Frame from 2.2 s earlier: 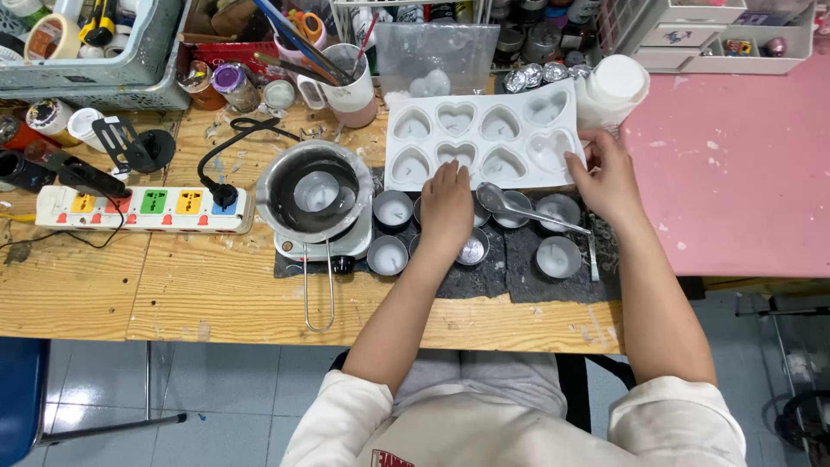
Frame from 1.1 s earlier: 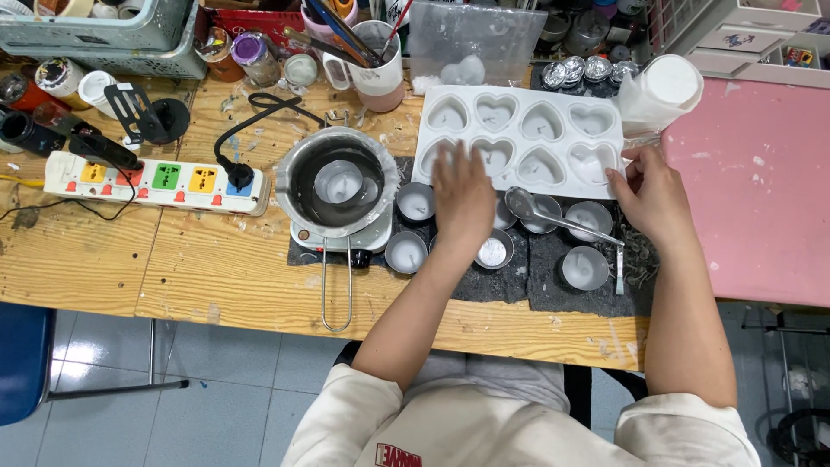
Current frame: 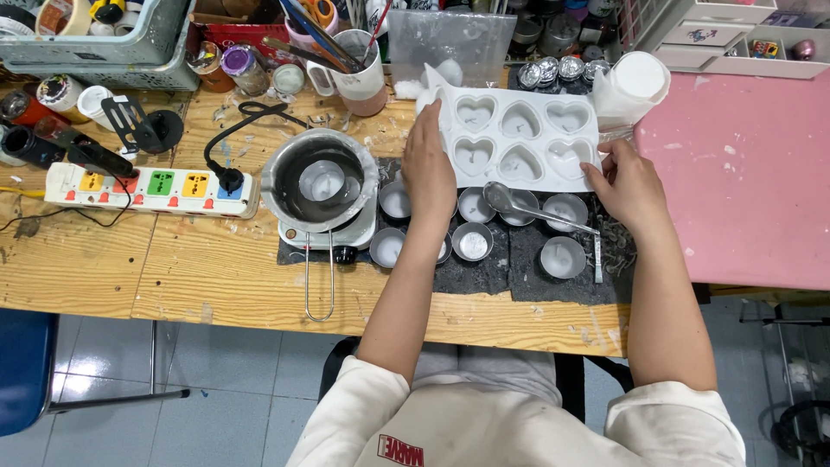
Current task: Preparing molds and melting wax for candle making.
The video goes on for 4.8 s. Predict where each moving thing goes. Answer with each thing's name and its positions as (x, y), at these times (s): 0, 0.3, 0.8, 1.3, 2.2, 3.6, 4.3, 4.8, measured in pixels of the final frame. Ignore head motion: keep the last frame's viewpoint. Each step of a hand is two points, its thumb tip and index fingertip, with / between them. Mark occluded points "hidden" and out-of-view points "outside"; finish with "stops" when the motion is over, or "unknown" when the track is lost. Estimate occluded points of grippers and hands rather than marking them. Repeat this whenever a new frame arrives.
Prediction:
left hand: (433, 139)/(433, 101) (444, 148)/(431, 124) (439, 145)/(430, 128) (445, 146)/(441, 130) (488, 173)/(476, 147) (478, 168)/(442, 146) (481, 174)/(443, 153) (480, 174)/(445, 155)
right hand: (584, 168)/(602, 152) (585, 166)/(604, 150) (587, 168)/(605, 151) (586, 172)/(606, 156) (597, 148)/(595, 141) (592, 158)/(592, 149) (592, 172)/(604, 144) (588, 117)/(604, 113)

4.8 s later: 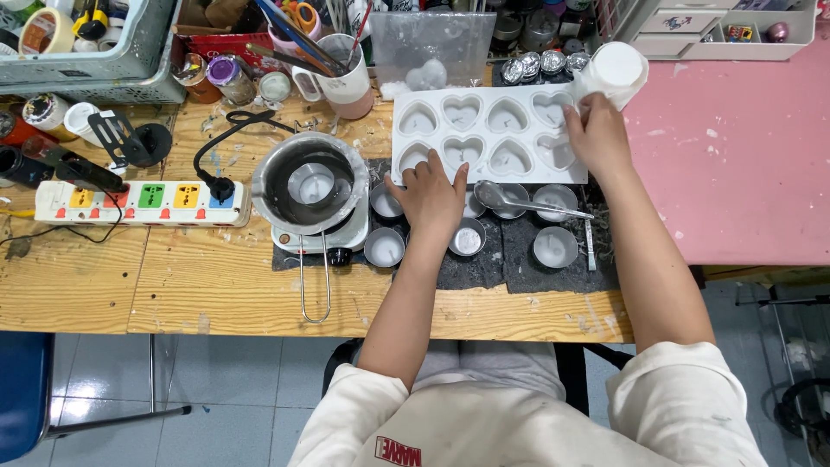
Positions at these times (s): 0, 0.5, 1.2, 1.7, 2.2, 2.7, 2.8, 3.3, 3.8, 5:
white silicone heart mold: (488, 135) (488, 135) (480, 135) (477, 133) (492, 130) (496, 130) (500, 128) (508, 123) stops
left hand: (464, 170)/(429, 154) (464, 170)/(429, 148) (518, 167)/(507, 136) (504, 166)/(497, 141) (409, 153)/(388, 134) (422, 139)/(410, 118) (419, 136)/(406, 120) (423, 123)/(426, 124) (423, 125)/(426, 128) (435, 125)/(434, 117)
right hand: (567, 110)/(582, 105) (577, 104)/(593, 93) (557, 101)/(565, 87) (567, 92)/(572, 81) (575, 89)/(578, 75) (574, 98)/(588, 79) (581, 90)/(593, 70) (466, 127)/(464, 112) stops

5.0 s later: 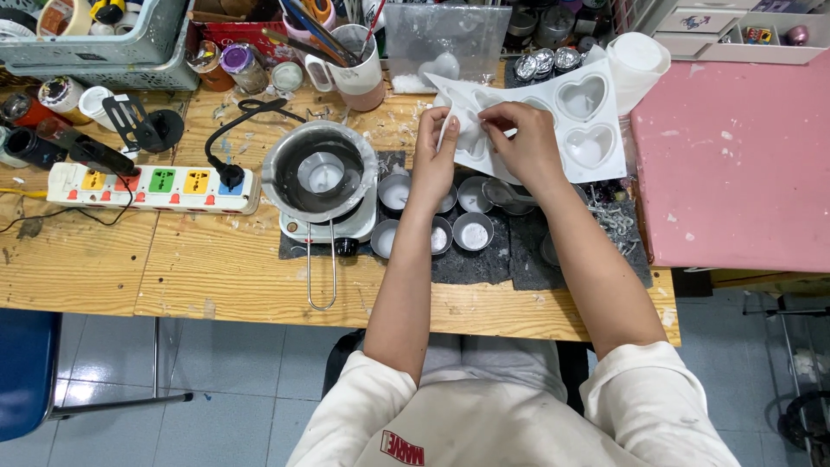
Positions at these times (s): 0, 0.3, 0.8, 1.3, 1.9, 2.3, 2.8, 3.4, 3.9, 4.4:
left hand: (455, 121)/(454, 113) (452, 122)/(451, 117) (444, 124)/(450, 122) (447, 121)/(450, 118) (470, 134)/(444, 120) (472, 134)/(446, 118) (470, 141)/(446, 123) (460, 146)/(429, 133) (449, 135)/(425, 119) (444, 130)/(417, 105)
right hand: (485, 126)/(482, 114) (488, 128)/(484, 114) (494, 120)/(488, 109) (494, 119)/(489, 111) (480, 132)/(481, 123) (482, 139)/(475, 126) (476, 149)/(476, 134) (482, 147)/(482, 138) (473, 146)/(476, 138) (522, 117)/(524, 106)

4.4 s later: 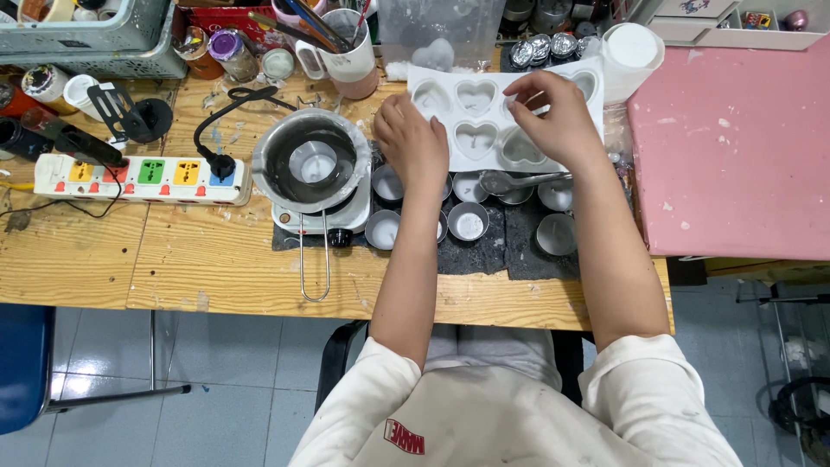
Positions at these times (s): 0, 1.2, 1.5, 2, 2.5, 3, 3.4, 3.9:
white silicone heart mold: (503, 118) (501, 123) (505, 126) (507, 123) (496, 138) stops
metal spoon: (529, 179) (529, 179) (529, 179) (529, 179) (529, 179) (520, 210) (496, 217) outside
left hand: (433, 120)/(405, 95) (483, 163)/(472, 123) (487, 167)/(472, 123) (485, 166)/(469, 128) (495, 210)/(500, 166) (343, 276)/(344, 259) (317, 268)/(328, 263) (353, 281)/(376, 268)
right hand: (510, 106)/(512, 95) (498, 156)/(483, 146) (502, 131)/(489, 110) (480, 124)/(473, 108) (544, 138)/(542, 121) (582, 197)/(583, 181) (578, 190)/(575, 181) (489, 168)/(484, 163)

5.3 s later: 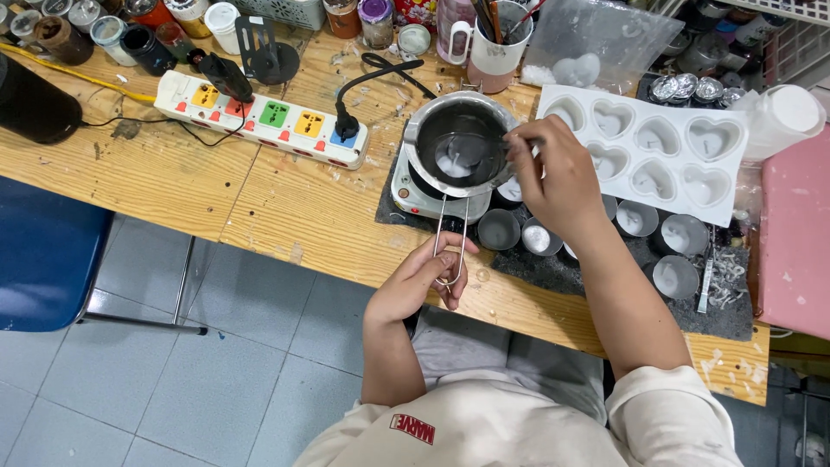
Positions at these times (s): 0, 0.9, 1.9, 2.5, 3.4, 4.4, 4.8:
metal spoon: (501, 145) (508, 143) (515, 144) (516, 141) (517, 139) (499, 132) (503, 131)
small metal tealight cup: (458, 154) (455, 158) (461, 155) (467, 153) (468, 153) (468, 135) (458, 149)
right hand: (512, 143)/(514, 139) (543, 123)/(539, 127) (533, 127)/(527, 134) (538, 124)/(534, 128) (551, 116)/(544, 121) (509, 159)/(504, 149) (520, 157)/(516, 148)

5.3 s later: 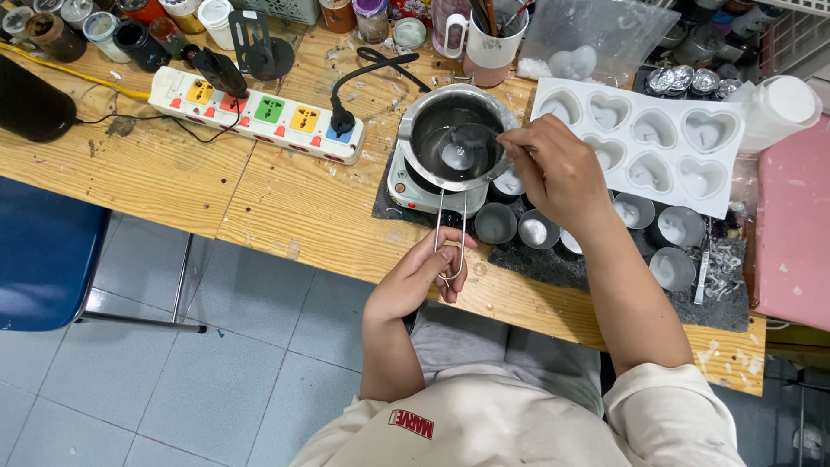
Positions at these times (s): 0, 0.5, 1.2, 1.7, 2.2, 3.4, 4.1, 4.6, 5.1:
metal spoon: (493, 136) (519, 135) (623, 185) (669, 210) (630, 247) stops
metal tweezers: (703, 270) (703, 270) (703, 270) (703, 270) (703, 270) (644, 162) (496, 130) (519, 105) (482, 85)
white wax disc with wick: (456, 156) (467, 152) (467, 152) (467, 152) (467, 152) (467, 152) (467, 152) (472, 140) (441, 126)
left hand: (450, 250)/(470, 247) (450, 230)/(475, 227) (449, 214)/(468, 230) (448, 219)/(477, 229) (449, 221)/(478, 226) (456, 230)/(480, 236) stops
right hand: (509, 146)/(507, 141) (545, 168)/(539, 158) (640, 232)/(636, 221) (661, 256)/(666, 242) (731, 275)/(733, 282) (673, 152)/(665, 150) (492, 131)/(489, 113) (521, 98)/(527, 83) (475, 82)/(478, 65)

